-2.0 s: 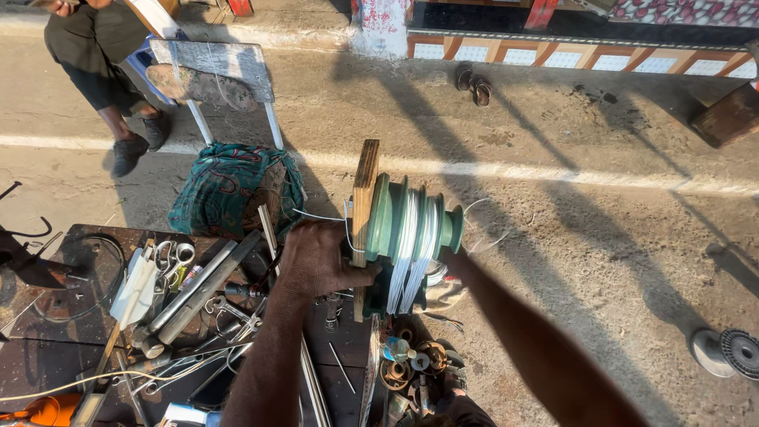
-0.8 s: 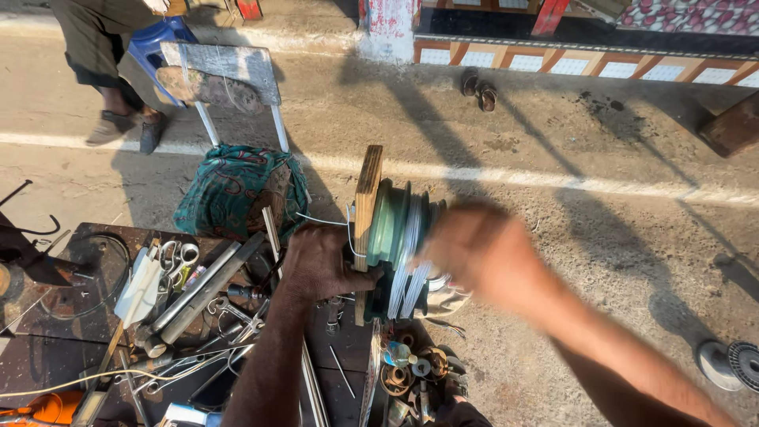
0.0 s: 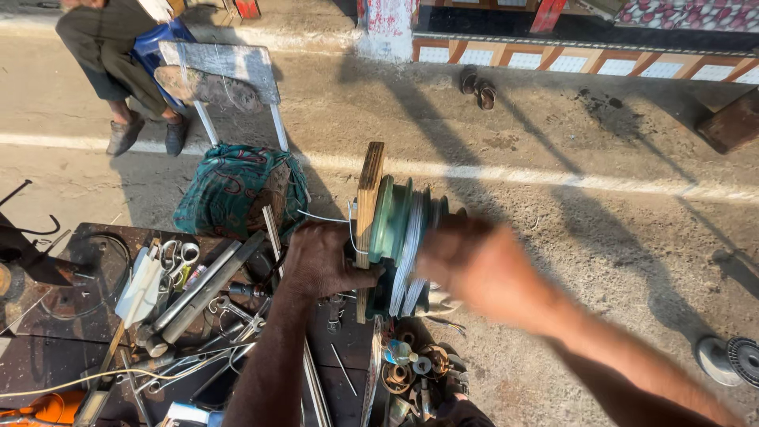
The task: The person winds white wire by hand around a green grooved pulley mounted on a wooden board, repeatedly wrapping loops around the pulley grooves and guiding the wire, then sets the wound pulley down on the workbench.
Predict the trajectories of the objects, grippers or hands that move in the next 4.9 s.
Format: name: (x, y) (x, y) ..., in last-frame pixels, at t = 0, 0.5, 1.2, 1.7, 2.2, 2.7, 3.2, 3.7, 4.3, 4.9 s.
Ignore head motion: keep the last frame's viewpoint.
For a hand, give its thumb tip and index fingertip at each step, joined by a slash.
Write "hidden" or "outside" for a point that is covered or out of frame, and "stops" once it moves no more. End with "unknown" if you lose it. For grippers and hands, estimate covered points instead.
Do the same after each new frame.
white wire: (409, 247) (418, 247) (412, 253) (413, 252) (414, 238) (390, 233) (367, 244) (363, 246) (354, 251) (364, 250)
left hand: (377, 269)/(349, 252) (376, 271)/(352, 249) (379, 268)/(354, 249) (370, 269)/(349, 243) (478, 326)/(439, 279) (502, 251)/(524, 262) (434, 305)/(413, 300) (457, 259)/(453, 260) (450, 329)/(441, 332) (448, 384)/(451, 377)
right hand: (422, 277)/(434, 268) (405, 316)/(406, 327) (420, 245)/(433, 220) (430, 240)/(460, 232) (421, 169)/(449, 143) (405, 165)/(425, 140) (392, 202)/(385, 207) (390, 214)/(387, 222) (377, 229)/(372, 233) (382, 265)/(383, 268)

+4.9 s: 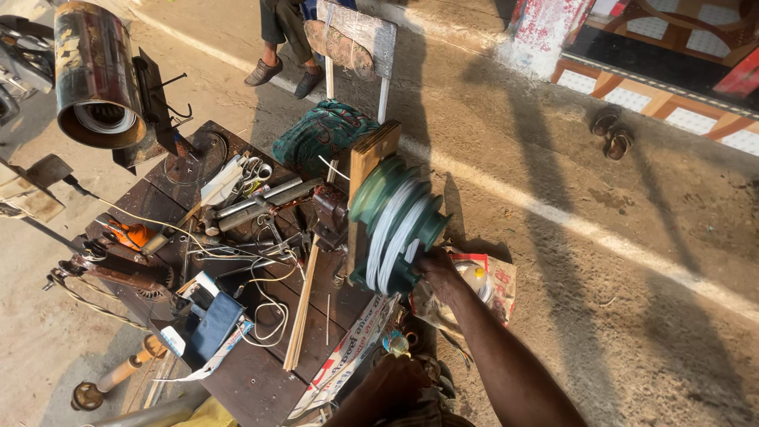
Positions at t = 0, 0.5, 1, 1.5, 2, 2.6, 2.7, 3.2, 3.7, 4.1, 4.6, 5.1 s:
white wire: (400, 235) (433, 234) (410, 238) (461, 250) (429, 242) (460, 263) (452, 260) (436, 250) (438, 250) (434, 251) (438, 255) (448, 256)
left hand: (418, 392)/(424, 388) (362, 416)/(371, 407) (350, 400)/(361, 388) (332, 385)/(338, 382) (318, 241)/(324, 227) (418, 173)/(429, 161) (415, 173)/(427, 160) (406, 159)/(426, 157) (406, 163)/(428, 164) (400, 160)/(425, 158) stops
right hand: (410, 256)/(409, 259) (374, 305)/(378, 316) (446, 176)/(468, 189) (436, 259)/(432, 268) (377, 299)/(379, 295) (410, 290)/(419, 298) (386, 315)/(393, 326) (484, 160)/(493, 169) (402, 304)/(400, 313) (488, 170)/(489, 168) (368, 314)/(374, 320) (456, 228)/(457, 223)

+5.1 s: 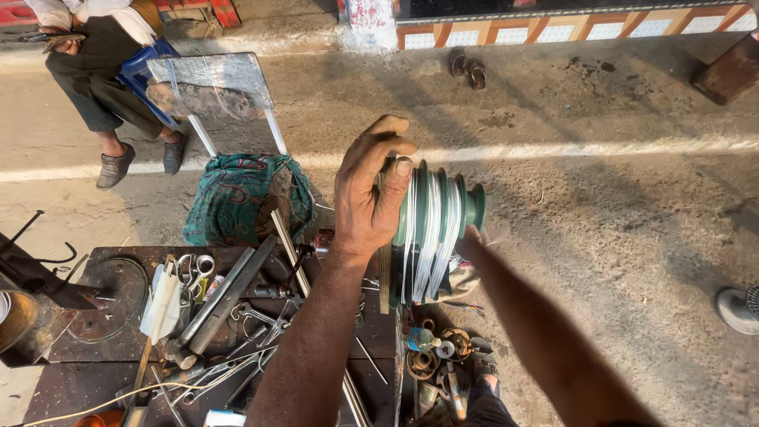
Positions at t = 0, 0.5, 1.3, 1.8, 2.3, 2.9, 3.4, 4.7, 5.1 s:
right hand: (425, 207)/(421, 203) (434, 233)/(452, 230) (448, 164)/(467, 162) (408, 334)/(417, 337) (419, 199)/(423, 197) (421, 174)/(442, 171) (432, 131)/(440, 98) (431, 122)/(448, 123) (418, 322)/(427, 333)

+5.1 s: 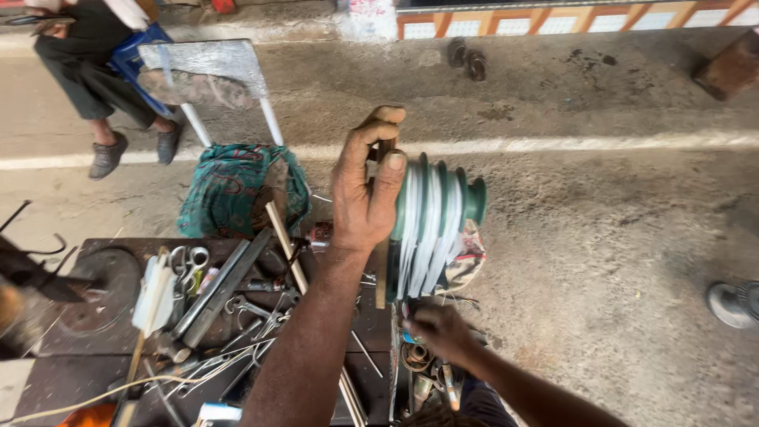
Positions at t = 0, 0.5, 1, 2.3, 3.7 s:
right hand: (412, 316)/(421, 327) (441, 136)/(466, 138) (403, 330)/(412, 335) (414, 186)/(417, 191) (432, 155)/(447, 156)

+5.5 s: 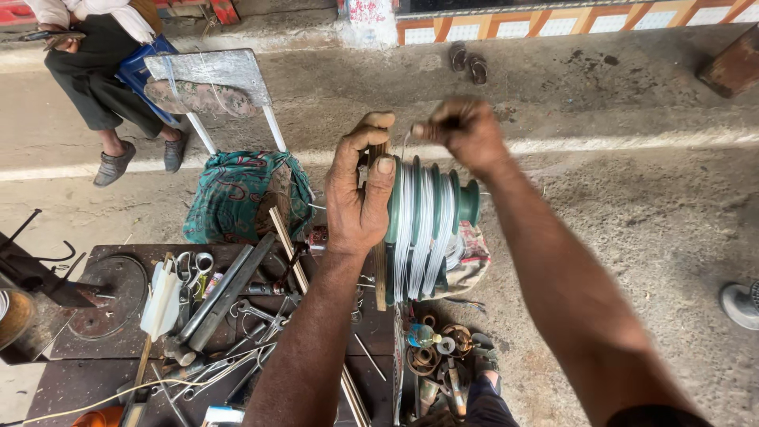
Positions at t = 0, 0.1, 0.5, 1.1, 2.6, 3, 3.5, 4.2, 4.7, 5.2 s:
right hand: (423, 142)/(430, 140) (421, 191)/(412, 179) (399, 328)/(413, 329) (407, 309)/(406, 310) (410, 188)/(405, 178) (411, 320)/(424, 322) (432, 209)/(411, 212) (415, 134)/(430, 137) (411, 322)/(426, 319) (426, 229)/(410, 237)

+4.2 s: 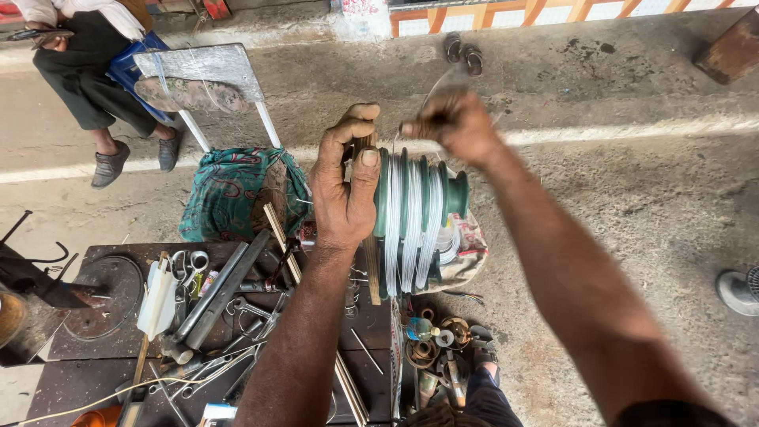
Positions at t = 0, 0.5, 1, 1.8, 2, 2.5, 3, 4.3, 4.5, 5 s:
right hand: (404, 125)/(420, 128) (403, 314)/(418, 311) (420, 221)/(404, 229) (392, 158)/(415, 143) (403, 145)/(417, 107) (407, 217)/(402, 214) (411, 311)/(416, 312) (413, 166)/(416, 166) (406, 287)/(408, 292) (415, 139)/(439, 137)

